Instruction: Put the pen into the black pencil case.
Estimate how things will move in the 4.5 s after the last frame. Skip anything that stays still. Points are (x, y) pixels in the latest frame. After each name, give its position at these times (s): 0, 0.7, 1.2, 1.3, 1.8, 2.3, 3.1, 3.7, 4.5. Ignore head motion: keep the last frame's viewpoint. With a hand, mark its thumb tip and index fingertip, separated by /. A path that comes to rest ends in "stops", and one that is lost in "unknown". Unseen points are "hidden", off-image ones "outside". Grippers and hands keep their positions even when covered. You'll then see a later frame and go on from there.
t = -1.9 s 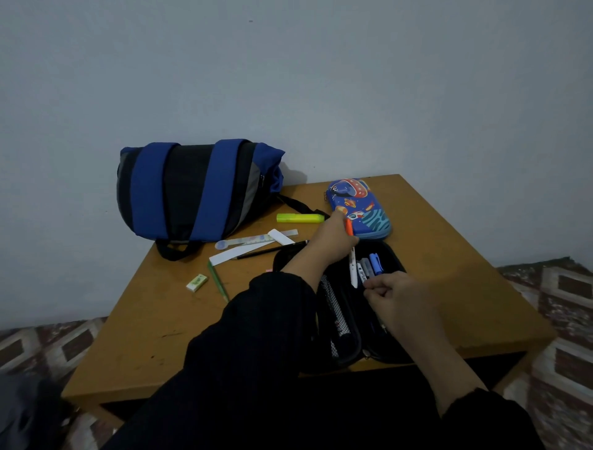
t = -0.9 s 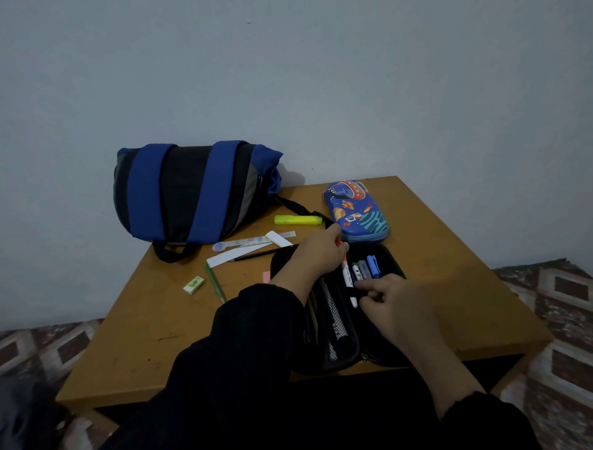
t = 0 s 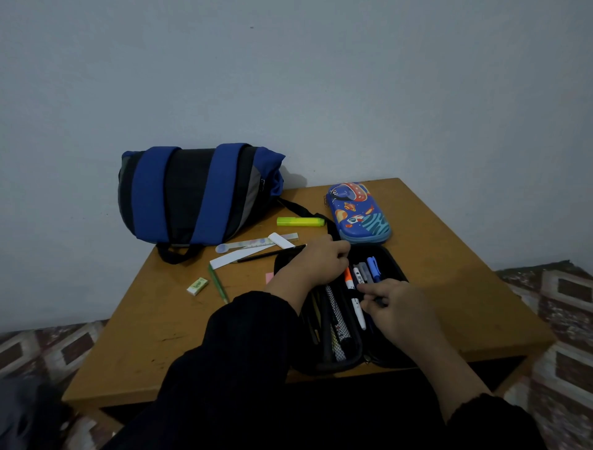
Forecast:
white marker with orange cap: (355, 299) (341, 266) stops
black pencil: (264, 255) (264, 255) (264, 255) (264, 255) (264, 255) (274, 252) (272, 287) (293, 283) (291, 287)
left hand: (346, 256)/(343, 260) (297, 255)/(298, 253) (303, 293)/(301, 290) (299, 293)/(301, 291) (286, 303)/(289, 289) (246, 264)/(249, 244) (266, 313)/(271, 309) (317, 316)/(307, 295) (308, 304)/(315, 305)
right hand: (363, 296)/(357, 279) (361, 294)/(352, 282) (356, 295)/(351, 282) (359, 292)/(352, 281) (296, 309)/(306, 299) (314, 300)/(311, 293) (323, 290)/(325, 281) stops

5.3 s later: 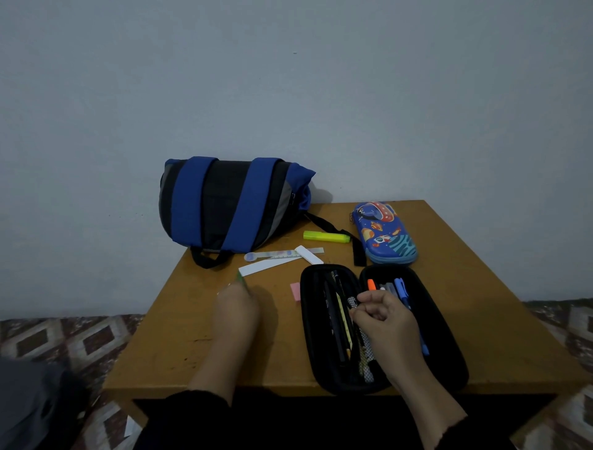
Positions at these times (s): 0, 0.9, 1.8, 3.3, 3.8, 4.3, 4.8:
green pencil: (241, 280) (334, 307) (344, 325) stops
small white and green eraser: (227, 292) (227, 292) (227, 292) (324, 297) (322, 298) (320, 289) (320, 282)
left hand: (246, 292)/(246, 295) (330, 319)/(329, 322) (257, 273)/(257, 263) (323, 306)/(312, 285) (312, 305)/(309, 308) (312, 304)/(307, 300) (285, 286)/(285, 278)
right hand: (351, 307)/(357, 299) (352, 306)/(357, 298) (351, 308)/(357, 300) (351, 307)/(355, 301) (345, 307)/(340, 309) (319, 285)/(316, 277) (334, 279)/(328, 273)

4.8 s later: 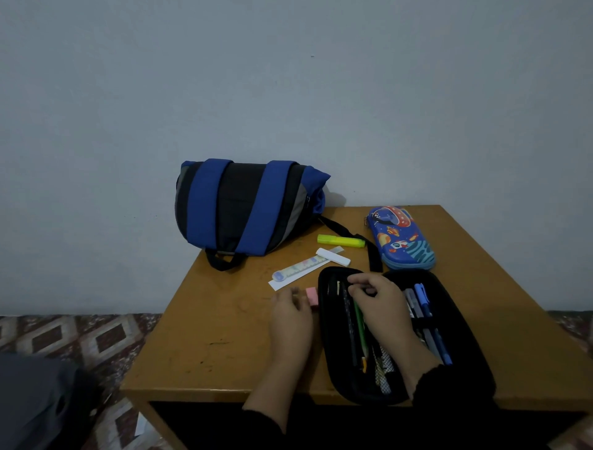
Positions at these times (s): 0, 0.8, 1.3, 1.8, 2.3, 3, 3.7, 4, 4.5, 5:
pink eraser: (312, 296) (309, 287) (338, 304) (341, 316) (339, 315) (341, 316) (333, 316) (334, 326) (333, 313) (333, 303)
left hand: (301, 291)/(300, 283) (310, 284)/(309, 283) (339, 311)/(337, 308) (329, 311)/(325, 305) (322, 312)/(321, 304) (321, 303)/(324, 305) (326, 308)/(321, 306) (319, 306)/(321, 306) (316, 306)/(323, 304) (334, 302)/(322, 302)
right hand: (351, 285)/(345, 278) (346, 301)/(344, 275) (344, 298)/(343, 278) (341, 309)/(338, 298) (342, 308)/(324, 290) (347, 304)/(323, 288) (334, 331)/(329, 298) (339, 339)/(325, 307) (338, 323)/(328, 289) (335, 316)/(326, 285)

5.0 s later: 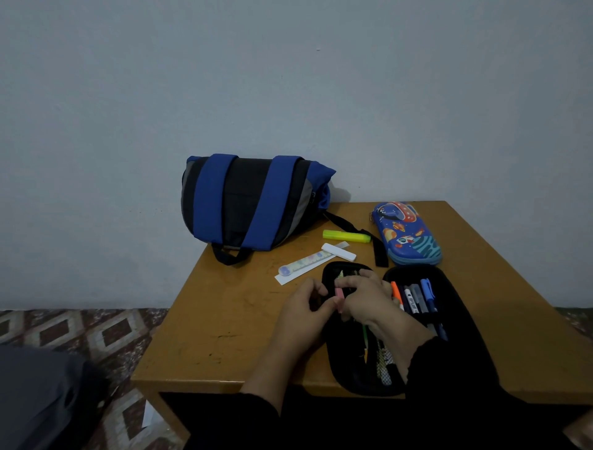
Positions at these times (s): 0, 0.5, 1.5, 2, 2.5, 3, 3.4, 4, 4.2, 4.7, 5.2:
white rectangular stick eraser: (338, 251) (338, 251) (338, 251) (338, 251) (338, 254) (337, 293) (359, 313) hidden hidden hidden hidden
left hand: (341, 296)/(329, 296) (327, 300)/(330, 304) (290, 271)/(296, 260) (311, 258)/(332, 244) (325, 251)/(327, 247) (335, 298)/(337, 288) (345, 309)/(354, 298) (318, 282)/(334, 275) (318, 254)/(324, 243) (327, 244)/(331, 226) (327, 245)/(325, 240)
right hand: (342, 310)/(332, 280) (336, 316)/(339, 283) (342, 298)/(343, 279) (349, 297)/(346, 279) (361, 295)/(362, 276) (359, 291)/(369, 273) (359, 292)/(365, 277) (369, 294)/(360, 283) (364, 290)/(355, 285) (357, 293)/(350, 293) (358, 293)/(350, 292)

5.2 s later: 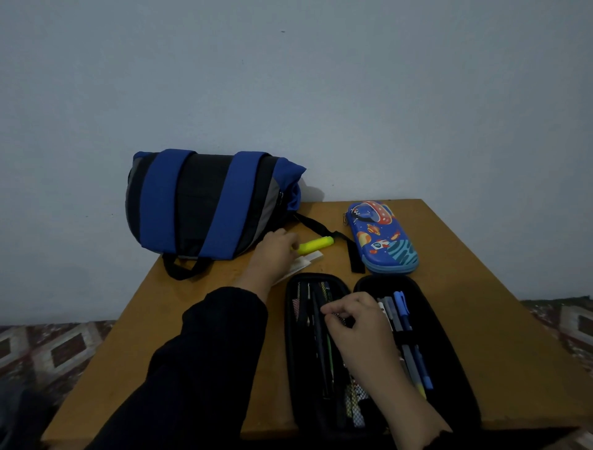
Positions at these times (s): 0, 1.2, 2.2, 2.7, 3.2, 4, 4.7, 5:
yellow highlighter: (312, 246) (371, 266) (392, 280) (394, 291) hidden hidden hidden hidden
clear patterned ruler with round end: (303, 261) (303, 261) (303, 261) (303, 261) (303, 261) (288, 276) (282, 278) (293, 333)
left hand: (297, 252)/(294, 246) (357, 246)/(355, 242) (386, 275)/(389, 261) (379, 277)/(388, 283) (369, 274)/(391, 285) (274, 279)/(269, 280) (264, 287)/(266, 298) (285, 340)/(288, 317)
right hand: (328, 311)/(319, 311) (416, 306)/(410, 328) (421, 312)/(415, 314) (419, 312)/(412, 317) (414, 302)/(410, 319) (310, 334)/(330, 332) (338, 328)/(342, 341) (340, 327)/(341, 340)

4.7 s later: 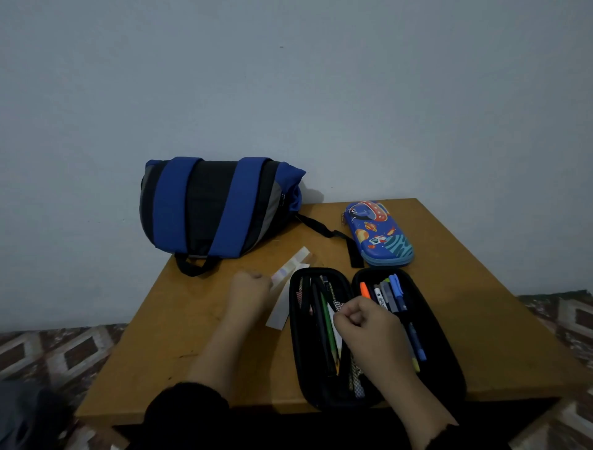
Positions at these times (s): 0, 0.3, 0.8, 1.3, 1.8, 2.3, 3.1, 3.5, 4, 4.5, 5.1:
clear patterned ruler with round end: (286, 269) (298, 314) (313, 334) (316, 339) (330, 330) (329, 336) (331, 346) stops
white paper strip: (282, 305) (282, 305) (282, 305) (282, 305) (282, 305) (282, 305) (264, 301) (311, 335) (317, 326) (328, 328) (328, 328)
left hand: (269, 280)/(272, 289) (290, 324)/(293, 304) (313, 338)/(308, 325) (310, 346)/(313, 333) (338, 331)/(332, 329) (319, 320)/(327, 315) (274, 305)/(261, 292) (318, 339)/(306, 326) (308, 339)/(313, 313) (316, 330)/(323, 316) (318, 342)/(321, 348)

